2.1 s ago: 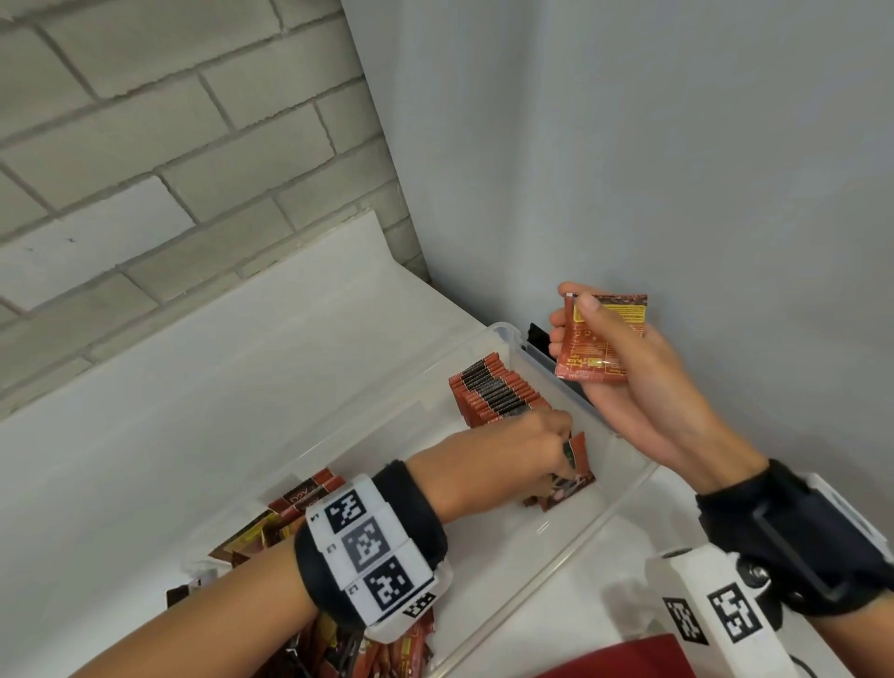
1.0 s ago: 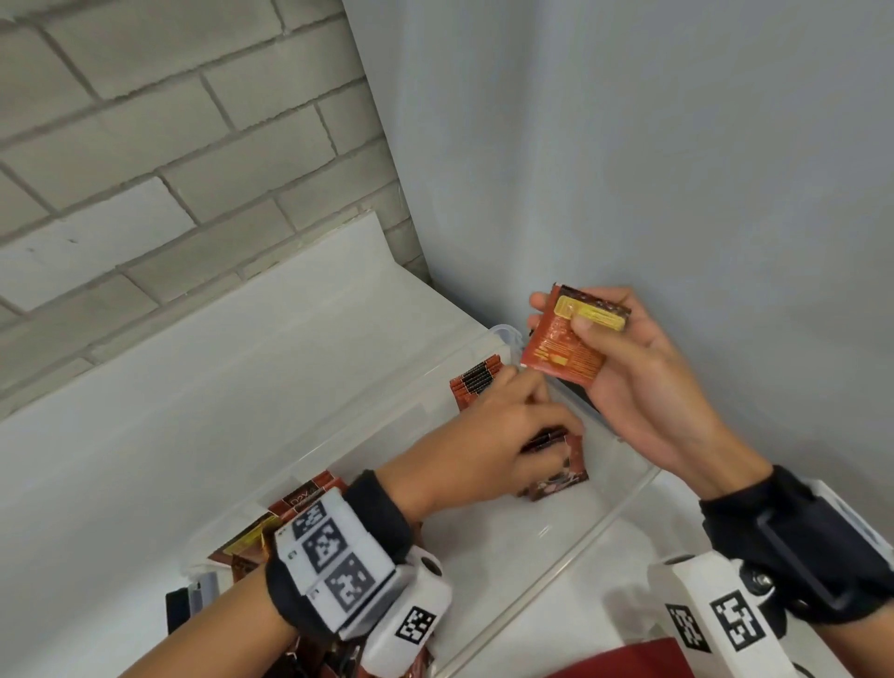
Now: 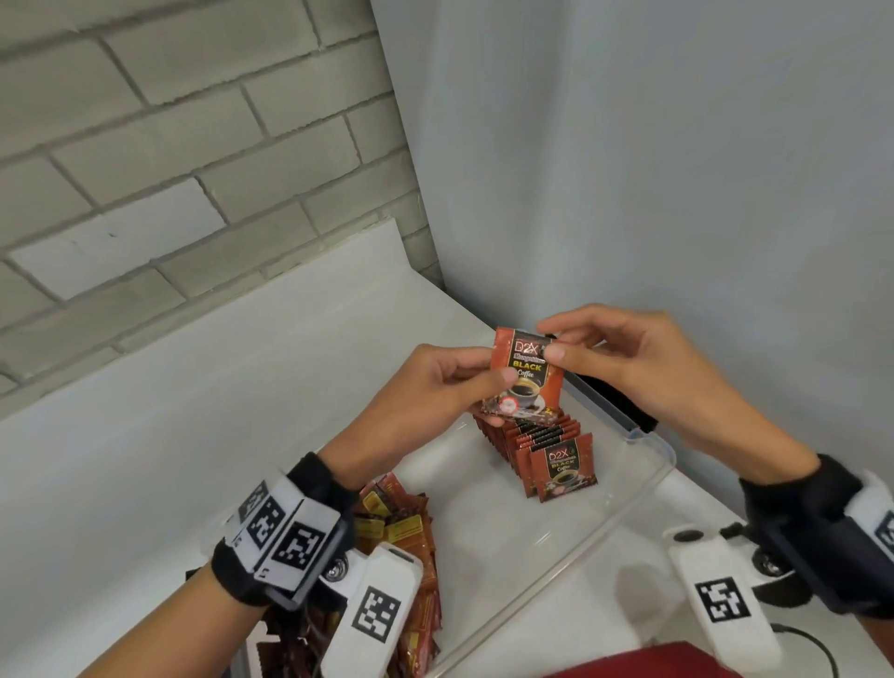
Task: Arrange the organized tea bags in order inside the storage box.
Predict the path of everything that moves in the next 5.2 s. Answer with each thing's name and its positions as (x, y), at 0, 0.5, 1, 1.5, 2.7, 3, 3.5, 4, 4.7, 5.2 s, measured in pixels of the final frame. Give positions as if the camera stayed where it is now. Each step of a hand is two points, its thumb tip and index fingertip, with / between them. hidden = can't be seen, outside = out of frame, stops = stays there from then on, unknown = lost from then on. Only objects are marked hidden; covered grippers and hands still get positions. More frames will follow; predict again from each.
red coffee sachet: (525, 373) (562, 469) (564, 472) (580, 510) hidden hidden hidden hidden hidden hidden
row of upright red sachets: (535, 442) (535, 442) (522, 433) (528, 440) (516, 420) (517, 421) (502, 417) stops
bunch of red sachets: hidden hidden hidden hidden hidden hidden hidden (336, 576) (340, 581) (328, 601)
left hand: (510, 372)/(529, 360) (502, 396)/(515, 452) (508, 389)/(541, 442) (502, 397)/(525, 452) (479, 479)/(558, 417) (476, 477)/(561, 415) (362, 485)/(407, 454) (293, 651)/(350, 616) outside/(337, 634) (327, 554)/(329, 560)
right hand: (549, 353)/(536, 330) (572, 459)/(567, 453) (593, 452)/(568, 446) (554, 476)/(545, 463) (548, 479)/(578, 494) (549, 483)/(585, 497) (516, 497)/(567, 510) (347, 615)/(387, 595) (351, 610)/(370, 606) (377, 552)/(370, 546)

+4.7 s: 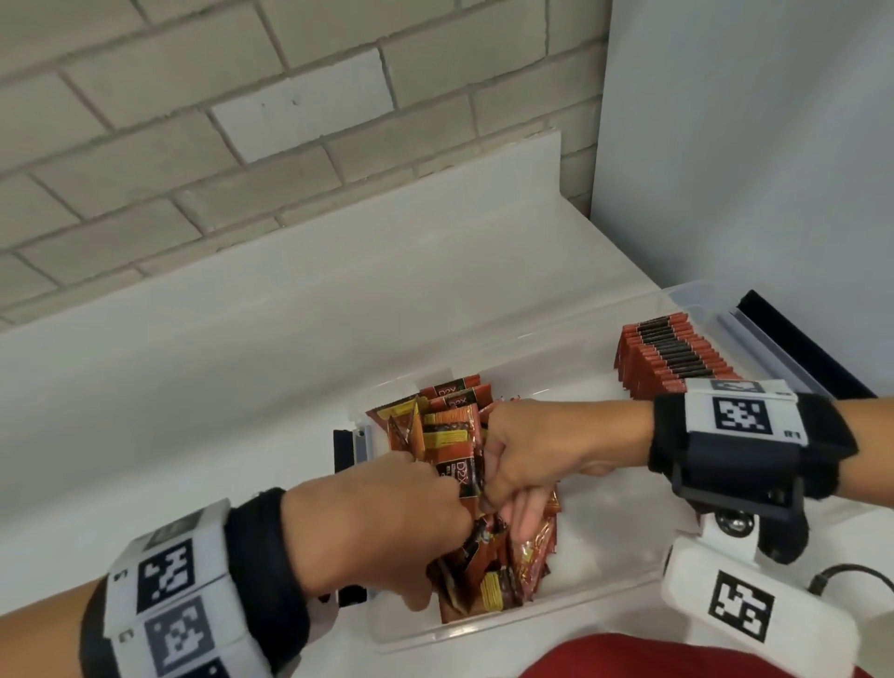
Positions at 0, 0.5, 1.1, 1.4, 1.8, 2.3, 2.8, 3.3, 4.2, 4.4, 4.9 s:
bunch of red sachets: (468, 482) (467, 497) (467, 486) (479, 425) (498, 342) (516, 299) (532, 256) (525, 251) (521, 253) (525, 244) (530, 270)
left hand: (448, 571)/(457, 526) (483, 456)/(469, 461) (479, 447)/(469, 454) (493, 375)/(485, 390) (515, 291)/(510, 300) (517, 202)/(519, 154) (512, 208)/(559, 210) (506, 246)/(518, 230) (502, 247)/(509, 232) (499, 241)/(502, 227) (482, 244)/(514, 247)
right hand: (478, 511)/(491, 514) (517, 469)/(514, 461) (496, 512)/(462, 487) (496, 446)/(453, 405) (492, 312)/(467, 309) (512, 303)/(490, 263) (499, 241)/(495, 226) (526, 233)/(527, 204) (533, 243)/(526, 230) (544, 219)/(543, 201) (541, 277)/(524, 227)

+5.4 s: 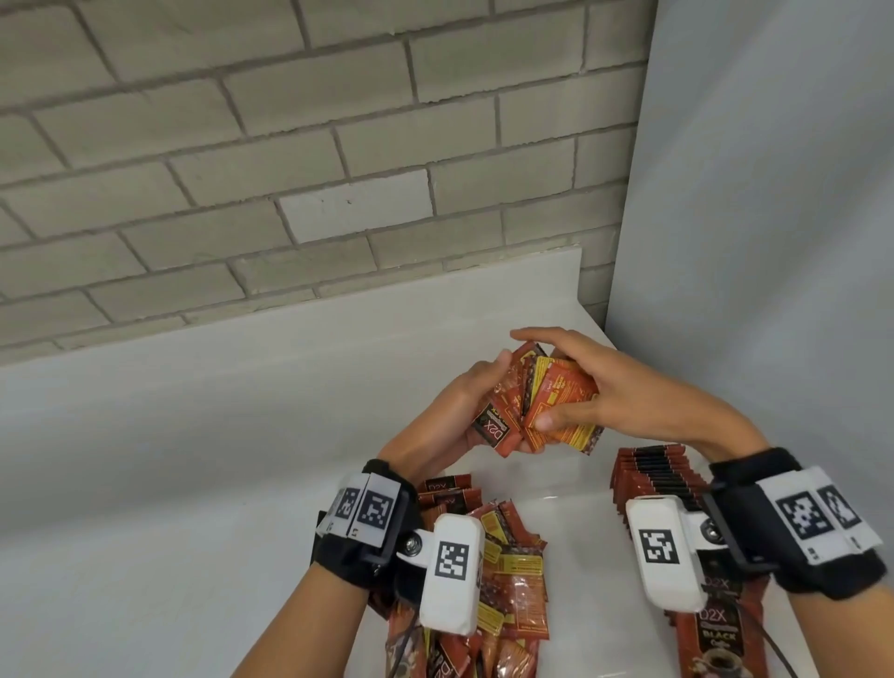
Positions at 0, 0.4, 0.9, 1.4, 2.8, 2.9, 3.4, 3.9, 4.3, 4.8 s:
bunch of red sachets: (538, 401) (534, 391) (507, 367) (517, 386) (539, 372) (535, 376) (538, 376) (562, 373) (715, 427) (738, 489)
red coffee sachet: hidden hidden hidden hidden hidden hidden hidden hidden (651, 422) (666, 470)
left hand: (514, 351)/(543, 377) (473, 320)/(529, 367) (533, 382)/(520, 314) (541, 386)/(531, 312) (571, 428)/(528, 301) (576, 433)/(534, 297) (569, 422)/(564, 338) (604, 434)/(581, 288) (647, 425)/(638, 324) (649, 472)/(658, 453)
right hand: (531, 422)/(509, 331) (523, 402)/(520, 341) (518, 352)/(485, 346) (511, 367)/(479, 377) (510, 374)/(514, 343) (499, 386)/(521, 335) (513, 375)/(504, 333) (531, 378)/(510, 365) (663, 437)/(612, 391) (806, 457)/(660, 456)

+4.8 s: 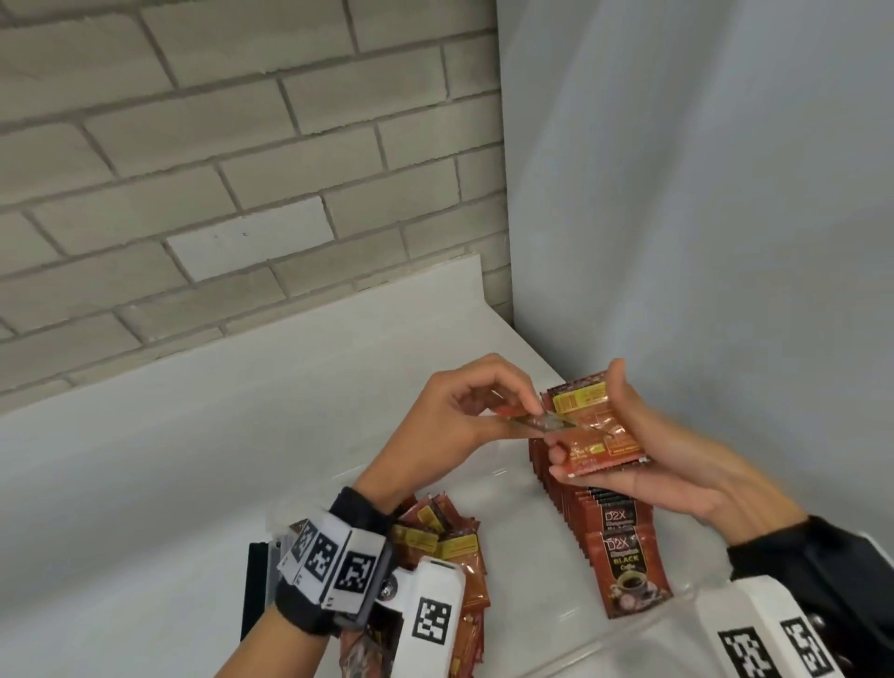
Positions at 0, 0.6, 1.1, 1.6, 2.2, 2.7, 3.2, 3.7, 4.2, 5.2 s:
bunch of red sachets: (596, 424) (622, 398) (673, 402) (666, 404) (665, 400) (665, 397) (639, 402) (645, 407) (647, 404) (660, 397)
red coffee sachet: (542, 421) (555, 420) (594, 514) (636, 555) (640, 538) (646, 536) (638, 538) stops
red coffee sachet: hidden hidden hidden hidden hidden hidden hidden (602, 411) (601, 424) (590, 394)
left hand: (539, 430)/(540, 410) (526, 389)/(524, 354) (584, 506)/(605, 491) (604, 564)/(643, 563) (633, 554)/(671, 550) (651, 561)/(682, 556) (564, 382)/(552, 396) (576, 399)/(614, 380) (590, 434)/(597, 348) (587, 404)/(564, 354)
right hand: (627, 383)/(545, 414) (573, 406)/(556, 370) (649, 369)/(622, 369) (630, 377)/(609, 371) (651, 362)/(620, 363) (675, 353)/(633, 345) (629, 401)/(602, 349) (614, 423)/(584, 373) (612, 409)/(589, 363) (606, 411)/(598, 359)

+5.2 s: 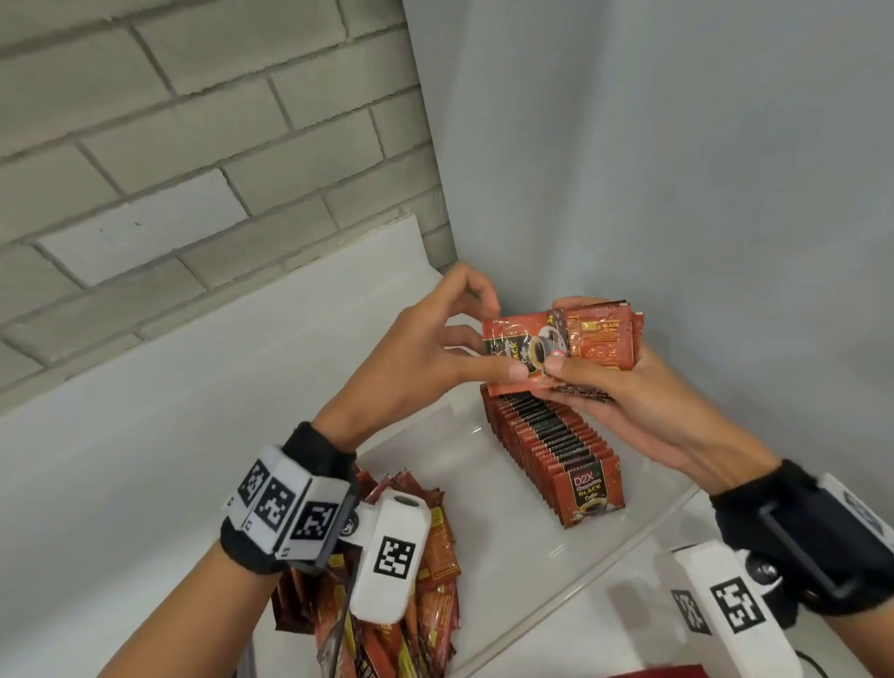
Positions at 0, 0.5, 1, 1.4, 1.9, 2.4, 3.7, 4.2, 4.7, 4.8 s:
bunch of red sachets: (601, 343) (626, 330) (622, 333) (611, 333) (597, 334) (595, 358) (611, 341) (616, 340) (612, 340) (607, 339)
red coffee sachet: (527, 352) (589, 498) (597, 490) (609, 487) (598, 510) (598, 510) (598, 510) hidden hidden hidden
red coffee sachet: hidden hidden hidden hidden hidden (542, 346) (538, 375) (596, 511) (603, 511) (604, 512)
left hand: (527, 363)/(499, 313) (582, 487)/(603, 472) (587, 497)/(584, 495) (611, 519)/(615, 504) (552, 461)/(579, 476) (527, 352)/(527, 316) (527, 377)/(531, 347) (592, 509)/(621, 508) (601, 496)/(632, 495) (609, 500)/(631, 498)
right hand: (548, 365)/(537, 312) (597, 302)/(590, 307) (596, 299)/(584, 307) (622, 285)/(583, 283) (595, 332)/(565, 285) (557, 355)/(526, 331) (562, 340)/(573, 304) (590, 310)/(590, 294) (605, 301)/(586, 308) (609, 310)/(584, 306)

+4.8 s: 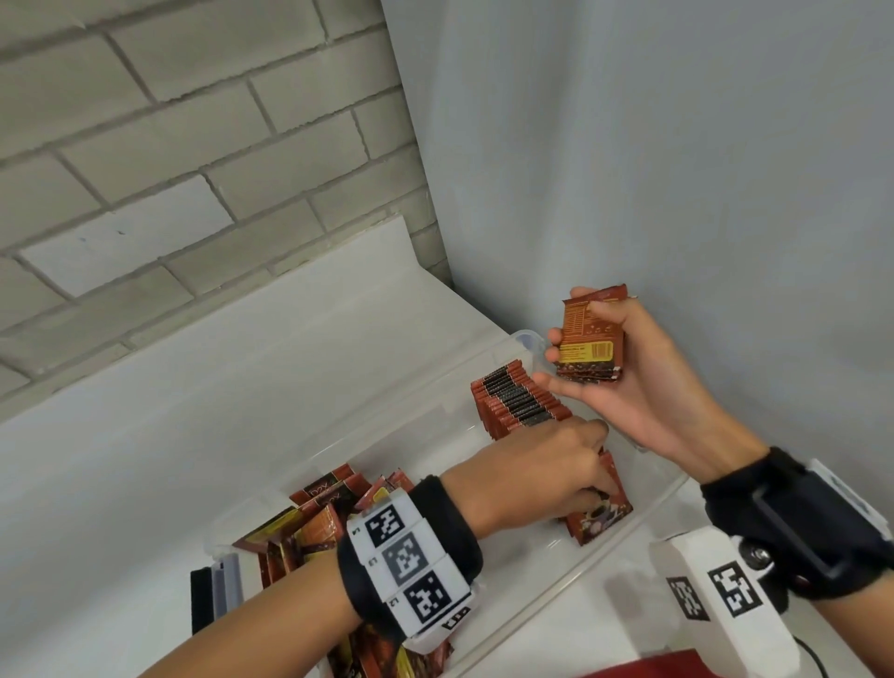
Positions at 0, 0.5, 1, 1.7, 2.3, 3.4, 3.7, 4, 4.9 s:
bunch of red sachets: (592, 333) (575, 340) (585, 361) (588, 353) (587, 352) (602, 339) (599, 341) (593, 343) (585, 359)
red coffee sachet: hidden hidden (522, 349) (527, 368) (519, 361) (596, 502) (598, 509) stops
left hand: (600, 492)/(622, 489) (578, 424)/(591, 420) (505, 319)/(512, 302) (478, 334)/(506, 328) (496, 358)/(510, 335) (583, 484)/(601, 478) (599, 496)/(616, 487) (606, 503)/(619, 489) (517, 338)/(517, 316)
right hand: (592, 303)/(568, 300) (566, 326)/(529, 309) (551, 336)/(516, 331) (541, 353)/(524, 318) (537, 360)/(526, 313) (581, 298)/(567, 292) (590, 292)/(560, 297) (612, 278)/(560, 283) (545, 360)/(516, 319)

